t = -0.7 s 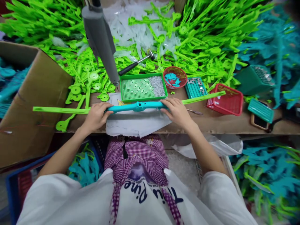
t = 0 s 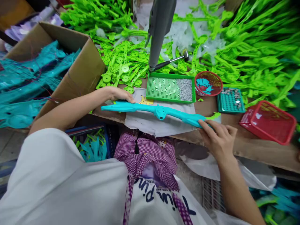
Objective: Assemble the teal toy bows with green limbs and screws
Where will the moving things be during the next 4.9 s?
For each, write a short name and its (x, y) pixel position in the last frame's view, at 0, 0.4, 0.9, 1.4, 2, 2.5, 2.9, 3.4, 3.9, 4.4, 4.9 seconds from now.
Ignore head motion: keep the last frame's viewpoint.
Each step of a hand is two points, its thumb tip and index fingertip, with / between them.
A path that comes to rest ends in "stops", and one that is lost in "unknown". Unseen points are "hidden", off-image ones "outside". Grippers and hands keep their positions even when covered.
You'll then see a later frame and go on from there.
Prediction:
teal toy bow with green limbs: (160, 112) (163, 106) (162, 108) (161, 107) (160, 106) (158, 113) (156, 116) (155, 130) (60, 170) (96, 179) (98, 174)
right hand: (199, 128)/(198, 121) (203, 119)/(200, 113) (202, 123)/(202, 114) (277, 130)/outside (196, 122)/(193, 115) (187, 135)/(186, 129) (217, 132)/(219, 128) (244, 139)/(262, 136) (173, 128)/(173, 120) (159, 143)/(162, 137) (146, 149)/(148, 145)

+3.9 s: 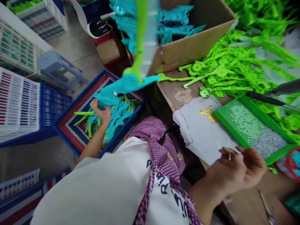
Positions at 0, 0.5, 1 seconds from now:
teal toy bow with green limbs: (110, 94) (110, 122) (112, 121)
left hand: (105, 102)/(103, 102) (107, 128)/(104, 127) (113, 131)/(112, 129)
right hand: (233, 154)/(244, 149) (192, 150)/(197, 150) (173, 143)/(175, 142)

